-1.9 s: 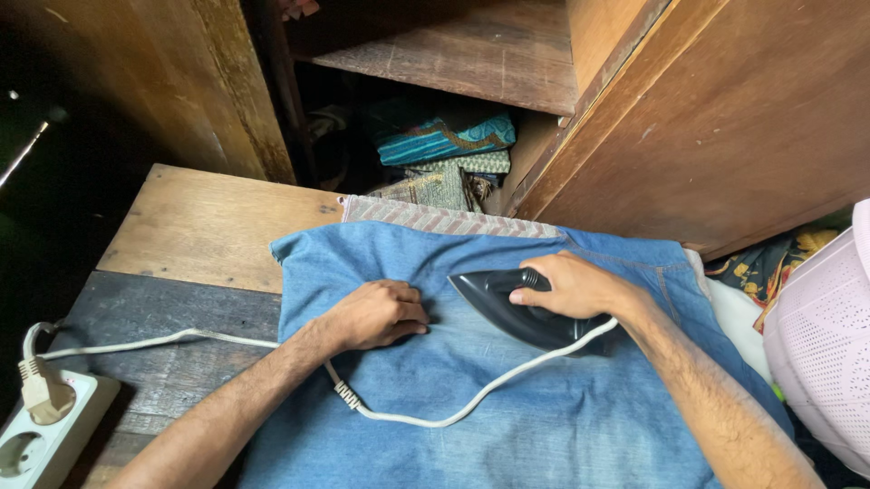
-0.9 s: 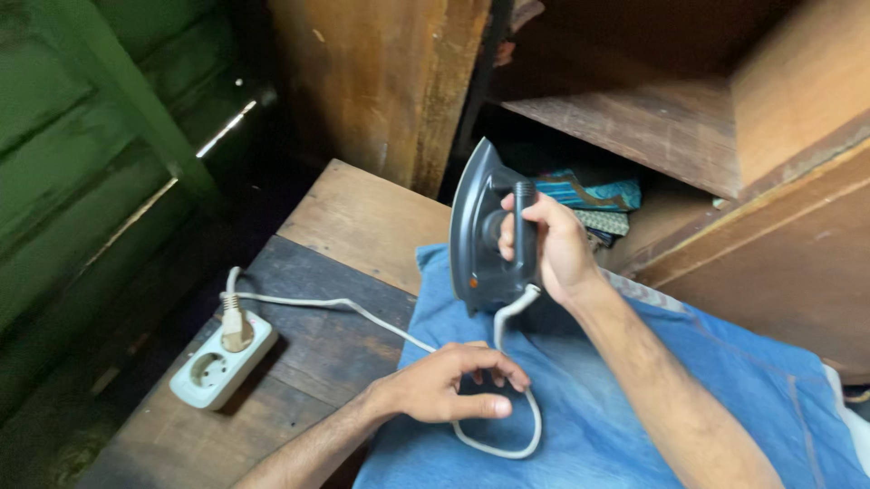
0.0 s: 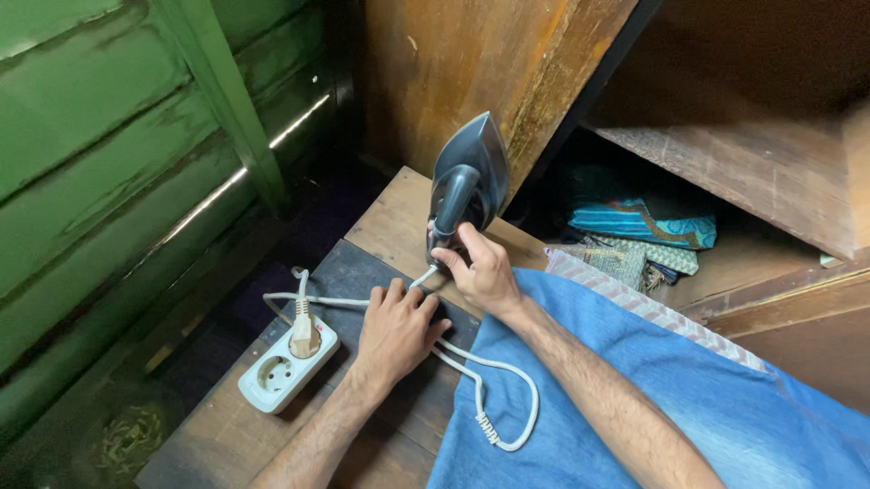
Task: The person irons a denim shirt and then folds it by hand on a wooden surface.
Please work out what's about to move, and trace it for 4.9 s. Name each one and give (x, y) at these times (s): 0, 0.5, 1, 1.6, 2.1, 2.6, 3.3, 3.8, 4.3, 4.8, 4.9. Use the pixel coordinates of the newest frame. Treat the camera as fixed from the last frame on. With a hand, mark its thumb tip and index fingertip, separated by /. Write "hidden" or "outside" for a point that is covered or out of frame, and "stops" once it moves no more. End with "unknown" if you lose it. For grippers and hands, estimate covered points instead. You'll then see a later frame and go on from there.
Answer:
black clothes iron with white cord: (466, 190) (446, 207) (445, 211) (427, 217) stops
blue denim shirt: (652, 407) (652, 407) (652, 407) (652, 407) (697, 468) (695, 463) (670, 458) (651, 445) (663, 482) stops
left hand: (446, 326)/(428, 306) (436, 318)/(423, 298) (437, 317)/(427, 302) (628, 368)/(627, 359) (672, 339)/(672, 327) (707, 338)/(701, 323) (793, 401)/(799, 374) (814, 405)/(810, 373) (737, 434)/(745, 399) (586, 449)/(587, 413) (565, 452)/(568, 415)
right hand: (436, 252)/(441, 231) (440, 264)/(436, 255) (430, 273)/(436, 255) (683, 353)/(681, 339) (794, 385)/(786, 375) (837, 393)/(835, 387) outside outside (857, 462)/outside (625, 470)/(633, 430) (607, 482)/(614, 436)

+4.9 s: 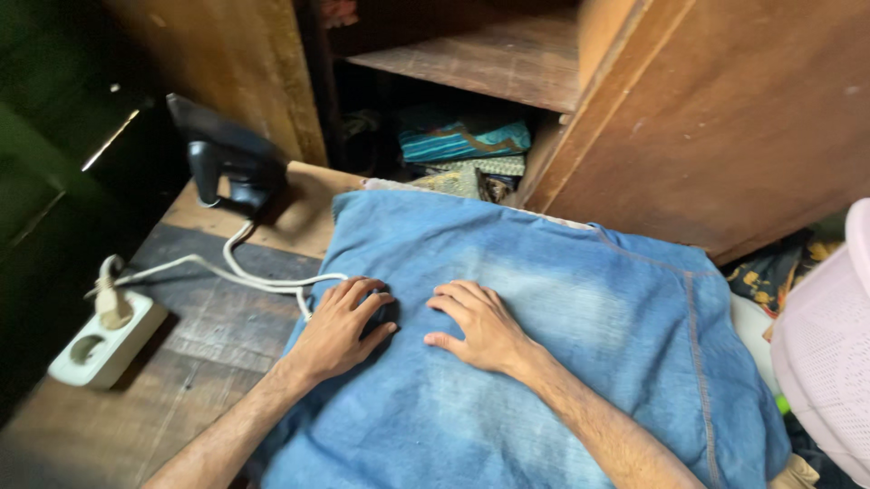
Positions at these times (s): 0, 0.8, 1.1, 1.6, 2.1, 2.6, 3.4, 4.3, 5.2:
blue denim shirt: (530, 346) (530, 346) (520, 334) (518, 340) (516, 328) (525, 313) stops
left hand: (392, 329)/(389, 300) (295, 370)/(262, 382) (301, 350)/(284, 350) (314, 383)/(300, 378) (343, 207)/(324, 219) (363, 182)/(339, 202) (352, 181)/(348, 193) (363, 165)/(349, 181) (363, 173)/(350, 179)
right hand: (429, 341)/(433, 305) (325, 343)/(296, 317) (322, 323)/(297, 311) (326, 347)/(318, 339) (395, 205)/(393, 199) (408, 201)/(414, 193) (410, 192)/(417, 186) (409, 182)/(412, 183) (407, 182)/(414, 180)

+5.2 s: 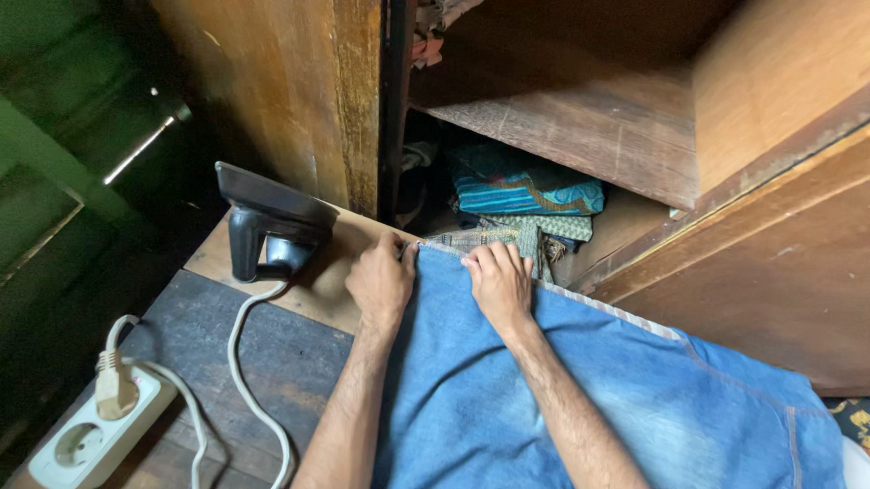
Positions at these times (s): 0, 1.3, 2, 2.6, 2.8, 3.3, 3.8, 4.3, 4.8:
blue denim shirt: (578, 407) (572, 458) (576, 449) (573, 455) (566, 461) outside outside outside outside
left hand: (415, 247)/(397, 249) (402, 295)/(376, 277) (423, 255)/(414, 250) (472, 300)/(491, 279) (524, 330)/(532, 310) outside outside outside outside
right hand: (464, 261)/(472, 260) (414, 348)/(435, 288) (516, 283)/(521, 285) (533, 288)/(541, 283) (580, 342)/(591, 330) outside outside outside outside

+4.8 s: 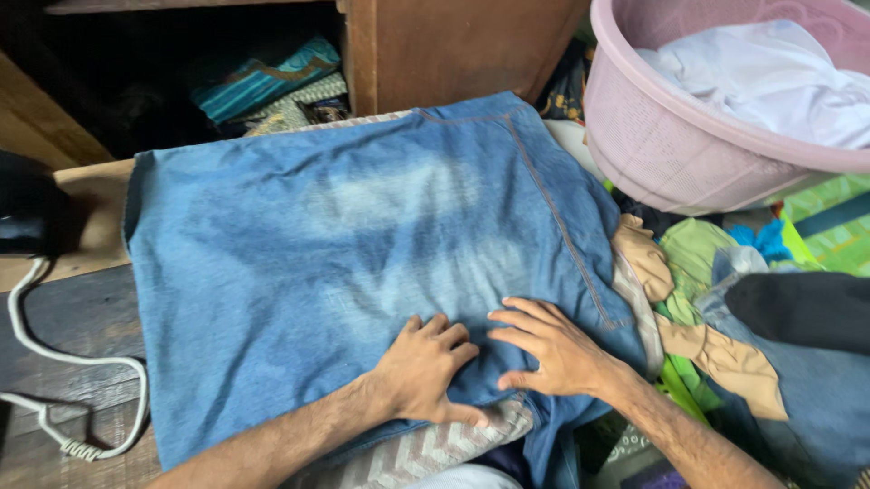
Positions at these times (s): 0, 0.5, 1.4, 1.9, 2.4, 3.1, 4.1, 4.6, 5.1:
blue denim shirt: (381, 278) (383, 269) (381, 265) (381, 262) (380, 243) (386, 236) (372, 222) (351, 216) (350, 214)
left hand: (477, 426)/(465, 352) (492, 398)/(488, 388) (463, 263)/(460, 248) (396, 158)/(382, 128) (388, 156)/(368, 124) (237, 137)/(239, 128) (155, 154)/(139, 149) (225, 211)/(192, 171) (178, 251)/(128, 249)
right hand: (501, 388)/(496, 336) (526, 395)/(528, 384) (479, 280)/(480, 253) (414, 174)/(414, 146) (394, 153)/(394, 124) (320, 167)/(312, 144) (266, 184)/(258, 144) (239, 207)/(222, 169) (236, 218)/(222, 177)

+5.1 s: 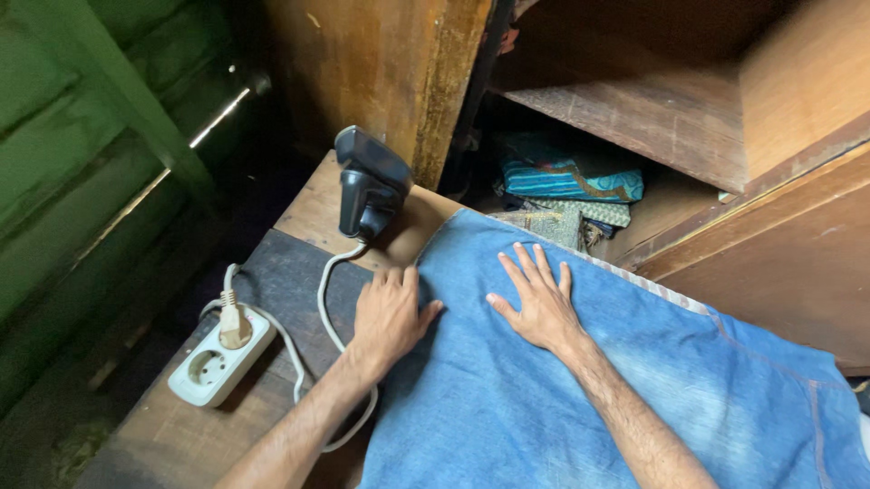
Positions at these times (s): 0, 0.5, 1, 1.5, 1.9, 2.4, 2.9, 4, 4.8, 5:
blue denim shirt: (605, 387) (600, 392) (601, 382) (600, 382) (602, 382) (603, 385) (607, 403) (618, 425) (613, 444) (619, 448)
left hand: (442, 306)/(410, 277) (457, 364)/(449, 341) (428, 320)/(411, 327) (436, 326)/(427, 328) (419, 313)/(410, 307) (425, 360)/(398, 318) (432, 421)/(408, 388) outside outside outside
right hand: (493, 300)/(505, 258) (472, 312)/(432, 280) (500, 312)/(493, 305) (487, 315)/(465, 298) (471, 308)/(444, 286) (451, 337)/(425, 322) (453, 389)/(444, 378) (430, 415)/(428, 411) outside/(383, 464) outside/(384, 480)

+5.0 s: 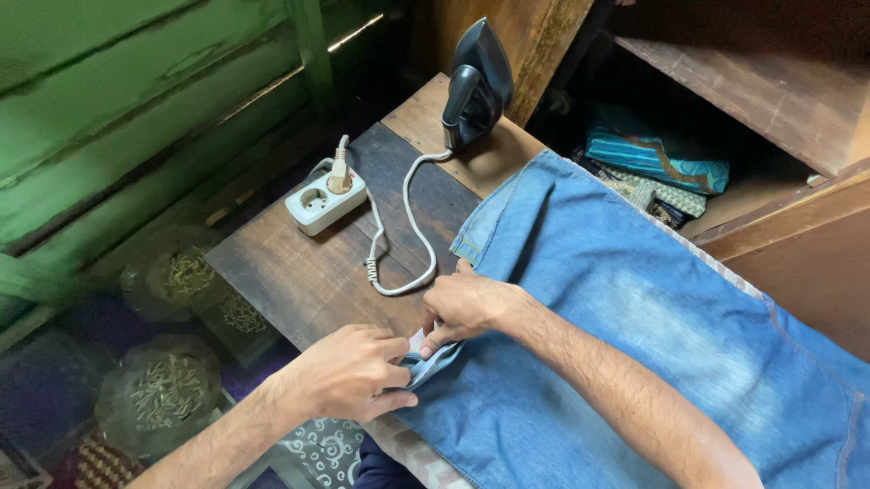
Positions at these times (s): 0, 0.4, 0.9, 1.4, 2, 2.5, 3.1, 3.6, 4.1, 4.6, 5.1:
blue denim shirt: (650, 349) (630, 349) (614, 340) (606, 339) (598, 332) (595, 329) (592, 321) stops
left hand: (408, 405)/(386, 387) (400, 394)/(379, 381) (381, 375)/(367, 367) (378, 373)/(345, 368) (375, 369)/(357, 371) (376, 372)/(366, 370) (377, 349)/(379, 346) (381, 354)/(362, 357) (379, 338)/(375, 331) (405, 277)/(394, 281) (414, 275)/(394, 270)
right hand: (428, 361)/(434, 339) (408, 346)/(407, 341) (412, 341)/(402, 332) (403, 313)/(410, 292) (414, 310)/(421, 295) (427, 301)/(442, 284) (411, 286)/(422, 266) (426, 264)/(420, 260) (439, 254)/(439, 252) (451, 258)/(444, 251) (452, 245)/(425, 249)

